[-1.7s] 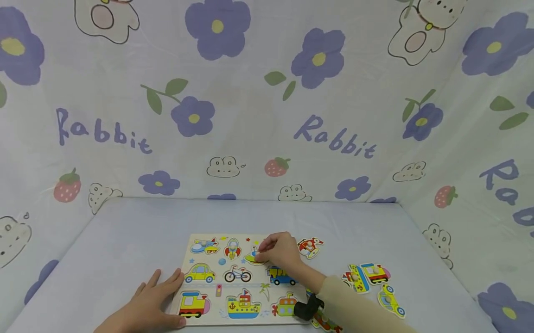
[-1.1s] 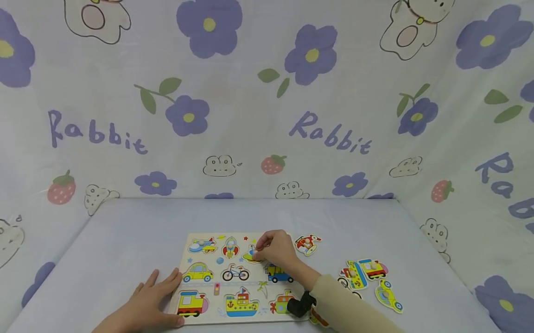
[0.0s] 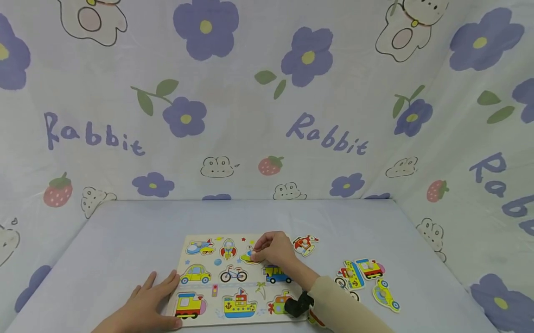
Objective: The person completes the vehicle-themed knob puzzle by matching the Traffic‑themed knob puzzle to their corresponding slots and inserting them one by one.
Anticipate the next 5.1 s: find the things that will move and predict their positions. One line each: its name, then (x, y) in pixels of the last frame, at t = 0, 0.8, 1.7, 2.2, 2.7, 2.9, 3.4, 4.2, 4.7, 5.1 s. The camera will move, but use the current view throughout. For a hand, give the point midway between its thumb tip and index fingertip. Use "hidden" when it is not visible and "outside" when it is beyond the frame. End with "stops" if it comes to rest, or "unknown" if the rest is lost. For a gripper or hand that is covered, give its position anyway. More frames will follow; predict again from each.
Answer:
right hand: (260, 244) (260, 244) (260, 242) (306, 225) (314, 231) (311, 232) (307, 234) stops

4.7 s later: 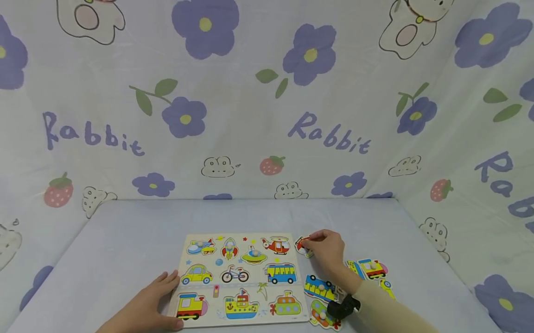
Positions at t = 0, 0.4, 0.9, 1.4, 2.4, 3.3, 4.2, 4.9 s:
red helicopter puzzle piece: (305, 246) (306, 244) (303, 238) (289, 237) (277, 247) stops
right hand: (307, 233) (308, 234) (305, 228) (293, 229) (281, 239) stops

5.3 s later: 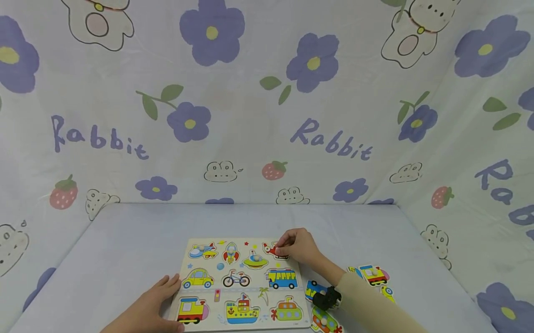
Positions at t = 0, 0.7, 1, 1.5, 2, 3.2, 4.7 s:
yellow car puzzle piece: (388, 293) (388, 293) (388, 293) (388, 293) (388, 293) (388, 293) (390, 306)
right hand: (281, 240) (281, 240) (281, 241) (281, 241) (281, 241) (362, 263) (379, 286)

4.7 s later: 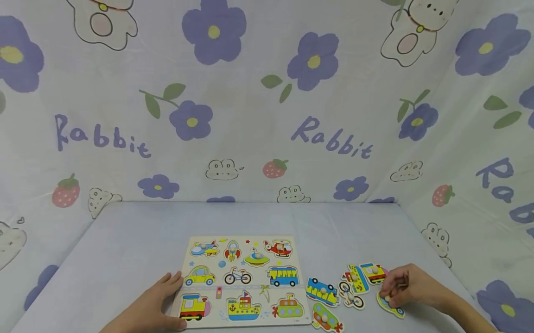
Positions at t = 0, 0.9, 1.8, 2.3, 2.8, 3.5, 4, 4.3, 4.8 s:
yellow car puzzle piece: (390, 303) (374, 298) (340, 267) (260, 253) (211, 272) (200, 275) stops
right hand: (379, 284) (368, 279) (339, 251) (268, 239) (226, 254) (215, 261) stops

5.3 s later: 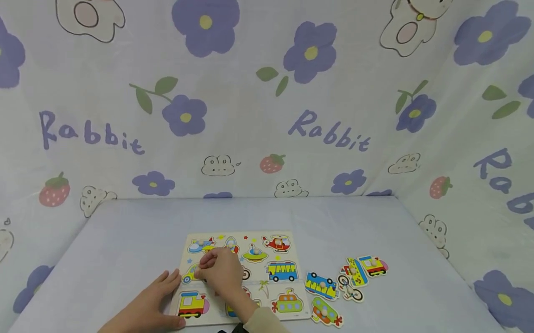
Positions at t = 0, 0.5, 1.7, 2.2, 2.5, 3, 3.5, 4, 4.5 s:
right hand: (209, 259) (208, 259) (210, 258) (299, 250) (339, 267) (346, 279) stops

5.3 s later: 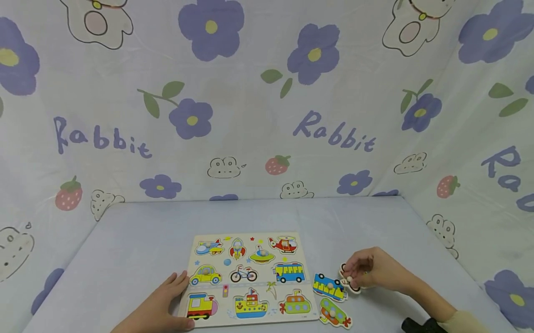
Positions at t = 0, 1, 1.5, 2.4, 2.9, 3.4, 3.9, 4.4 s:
bicycle puzzle piece: (350, 278) (326, 267) (310, 259) (267, 261) (249, 267) (243, 274) stops
right hand: (345, 268) (324, 255) (311, 246) (273, 250) (256, 253) (249, 259) stops

